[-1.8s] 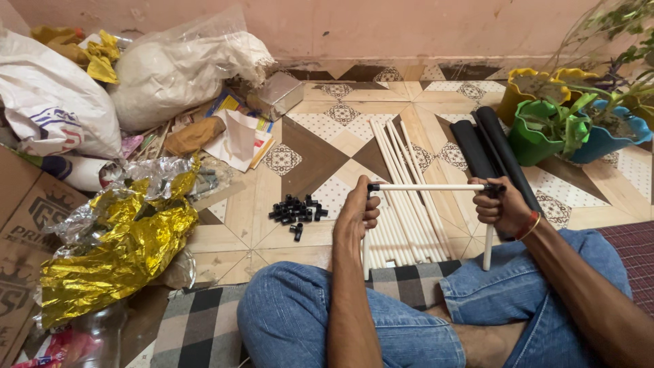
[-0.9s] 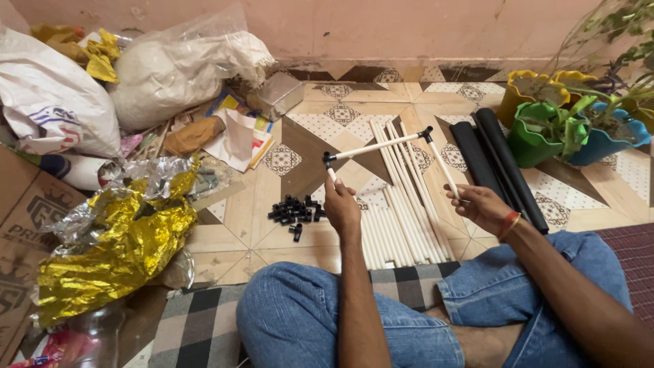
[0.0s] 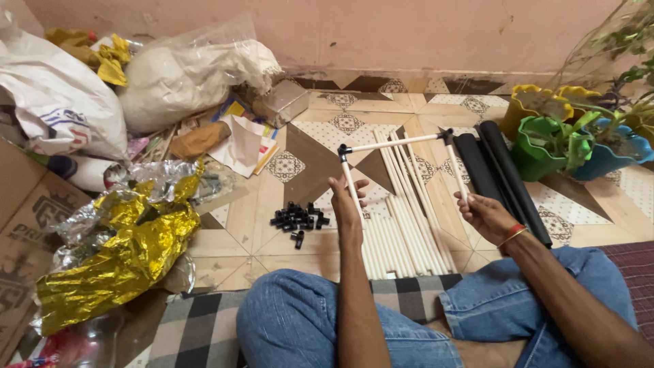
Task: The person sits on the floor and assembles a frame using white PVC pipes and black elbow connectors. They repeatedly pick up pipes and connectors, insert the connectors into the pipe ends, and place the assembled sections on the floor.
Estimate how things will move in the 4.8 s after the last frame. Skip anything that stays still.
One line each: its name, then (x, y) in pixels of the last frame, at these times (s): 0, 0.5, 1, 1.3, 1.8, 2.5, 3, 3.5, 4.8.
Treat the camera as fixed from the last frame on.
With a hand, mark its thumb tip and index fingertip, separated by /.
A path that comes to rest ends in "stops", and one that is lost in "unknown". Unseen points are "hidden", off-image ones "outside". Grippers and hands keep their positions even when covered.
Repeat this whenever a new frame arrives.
U-shaped white pipe frame with black connectors: (395, 143) (404, 137) (343, 124) (333, 122) (326, 136) stops
left hand: (331, 179)/(349, 169) (367, 202)/(366, 195) (318, 172)/(322, 175) (302, 162)/(299, 161) (306, 159)/(307, 155) (364, 192)/(364, 187) (359, 178)/(361, 172) (355, 220)/(353, 216) (390, 204)/(386, 180)
right hand: (470, 197)/(457, 196) (474, 194)/(462, 193) (474, 196)/(462, 193) (472, 195)/(460, 193) (466, 197)/(455, 197) (410, 259)/(425, 263) (404, 254)/(412, 260) (410, 254)/(417, 261) (413, 234)/(397, 246)

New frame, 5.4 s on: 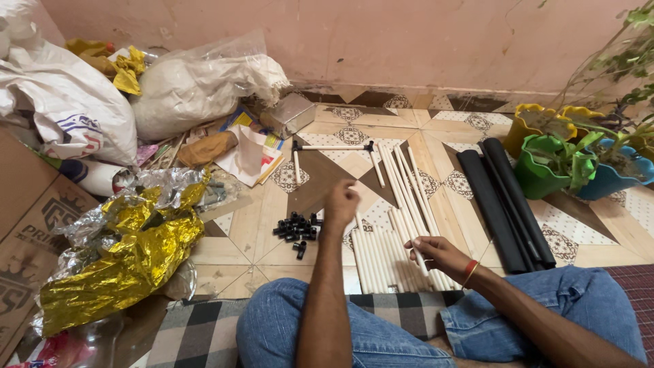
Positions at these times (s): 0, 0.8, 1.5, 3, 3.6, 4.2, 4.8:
short white PVC pipe: (414, 245) (415, 247) (415, 246) (405, 236) (410, 229) (417, 230) (420, 236)
black elbow connector: hidden hidden hidden (384, 198) (386, 207) (391, 211) (394, 219)
left hand: (355, 191)/(354, 178) (327, 226)/(314, 224) (315, 233)/(310, 233) (380, 199)/(385, 187) (385, 206)/(382, 200) (387, 209)/(385, 204) (390, 217)/(389, 211)
right hand: (416, 241)/(406, 251) (415, 241)/(406, 251) (416, 242)/(407, 251) (414, 245)/(404, 249) (421, 237)/(414, 242) (425, 237)/(419, 238) (430, 241)/(421, 248)

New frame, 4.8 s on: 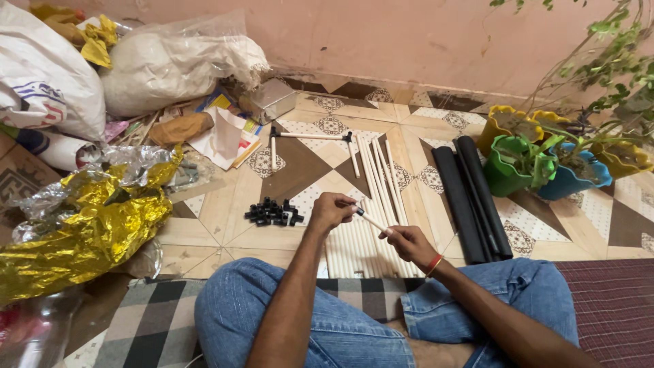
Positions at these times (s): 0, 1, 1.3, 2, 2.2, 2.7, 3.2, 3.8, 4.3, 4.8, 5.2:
short white PVC pipe: (381, 228) (378, 233) (379, 232) (373, 227) (376, 228) (374, 228) (375, 223) (374, 227) (382, 214) (367, 226) (372, 227)
black elbow connector: (359, 211) hidden hidden (352, 207) (352, 206) (352, 203) (353, 201) (354, 207) (371, 184) (344, 197) (349, 200)
left hand: (355, 208)/(355, 203) (368, 217)/(346, 208) (369, 219)/(346, 205) (350, 210)/(344, 204) (367, 228)/(345, 203) (349, 212)/(344, 204) (347, 203)/(347, 196) (347, 208)/(346, 210) (340, 199)/(335, 187) (350, 198)/(345, 191) (357, 201)/(351, 195)
right hand: (389, 233)/(381, 239) (378, 233)/(377, 241) (379, 232)/(376, 241) (377, 229)/(372, 239) (380, 227)/(374, 238) (375, 232)/(370, 236) (378, 228)/(374, 233) (381, 230)/(372, 242) (391, 217)/(379, 222) (375, 235)/(363, 234) (375, 228)/(367, 239)

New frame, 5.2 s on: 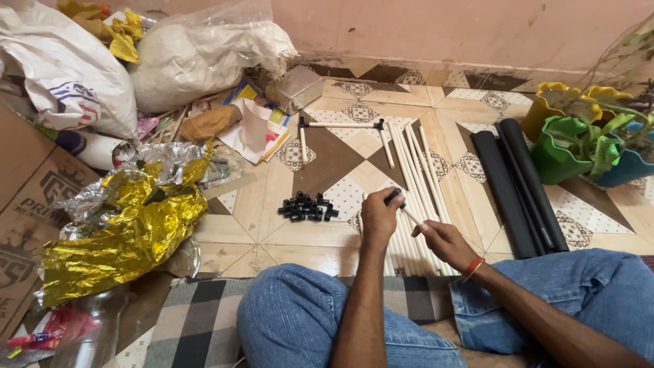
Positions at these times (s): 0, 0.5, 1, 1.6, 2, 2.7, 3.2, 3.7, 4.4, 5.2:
short white PVC pipe: (419, 224) (421, 220) (423, 214) (426, 209) (432, 216) (452, 217) (449, 215) (448, 203) (442, 209) (439, 211)
black elbow connector: (393, 195) (402, 192) (408, 186) (413, 179) (438, 180) (465, 190) (463, 185) (442, 170) (433, 177) (429, 180)
long white PVC pipe: hidden hidden hidden hidden hidden hidden (405, 178) (396, 181) (365, 193) (364, 193)
left hand: (402, 197)/(395, 189) (395, 184)/(384, 176) (378, 218)/(376, 205) (374, 223)/(370, 209) (374, 216)/(372, 208) (408, 197)/(406, 185) (415, 180)/(410, 161) (408, 174)/(408, 172) (407, 183)/(416, 173) (428, 182)/(408, 186)
right hand: (423, 226)/(414, 237) (426, 222)/(416, 233) (431, 218)/(420, 228) (435, 214)/(419, 218) (434, 217)/(423, 214) (449, 216)/(443, 216) (450, 214)/(441, 212) (453, 206)/(441, 220) (447, 210)/(436, 228) (444, 212)/(434, 231)

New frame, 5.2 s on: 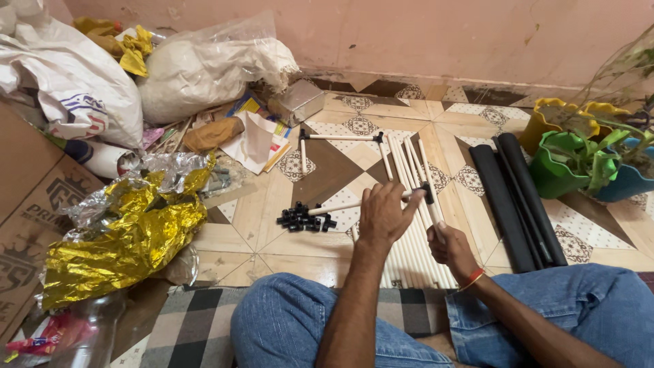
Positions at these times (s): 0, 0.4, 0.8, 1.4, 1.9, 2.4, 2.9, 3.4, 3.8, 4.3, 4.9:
short white PVC pipe: (435, 222) (429, 228) (426, 232) (440, 223) (449, 223) (454, 225) (456, 225) (460, 227) (456, 236) (449, 244) (443, 242)
black elbow connector: (426, 191) (423, 198) (421, 203) (438, 189) (447, 187) (456, 187) (457, 188) (463, 190) (453, 201) (437, 218) (432, 217)
long white PVC pipe: (362, 203) (360, 196) (357, 198) (379, 185) (387, 181) (395, 177) (400, 178) (409, 173) (401, 196) (389, 210) (387, 210)
black elbow connector: hidden hidden hidden hidden hidden (352, 190) hidden hidden hidden hidden (372, 188)
left hand: (423, 193)/(404, 197) (438, 204)/(401, 211) (435, 208)/(399, 215) (416, 188)/(389, 168) (337, 216)/(337, 216) (353, 195)/(352, 187) (343, 220)/(338, 218) (353, 217)/(348, 213) (358, 228)/(356, 226) (366, 218)/(365, 214) (376, 184)/(375, 179)
right hand: (441, 223)/(431, 242) (435, 229)/(421, 246) (432, 233)/(419, 253) (447, 221)/(436, 233) (454, 216)/(443, 229) (460, 219)/(449, 229) (458, 220)/(449, 228) (463, 218)/(454, 225) (457, 223)/(450, 230) (444, 240)/(451, 234) (425, 228)/(414, 236)

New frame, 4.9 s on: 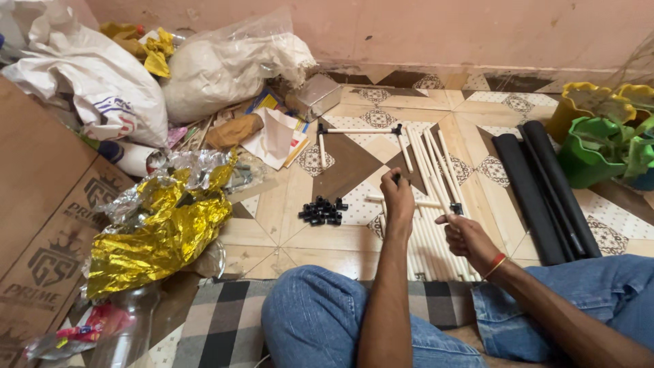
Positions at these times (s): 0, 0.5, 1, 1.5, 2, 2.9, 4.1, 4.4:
black elbow connector: (395, 178) (407, 176) (419, 182) (422, 187) (427, 182) (436, 173) stops
short white PVC pipe: (446, 212) (432, 207) (439, 216) (441, 221) (443, 216) (447, 207) stops
left hand: (400, 174)/(398, 169) (412, 175)/(407, 173) (426, 182)/(421, 176) (428, 190)/(423, 185) (488, 176)/(473, 165) outside/(623, 207) (475, 186)/(459, 204) (445, 184)/(440, 203)
right hand: (450, 218)/(438, 226) (444, 223)/(432, 235) (448, 226)/(436, 239) (453, 229)/(440, 242) (447, 228)/(443, 232) (456, 215)/(442, 229) (456, 214)/(458, 232) (458, 215)/(446, 228)

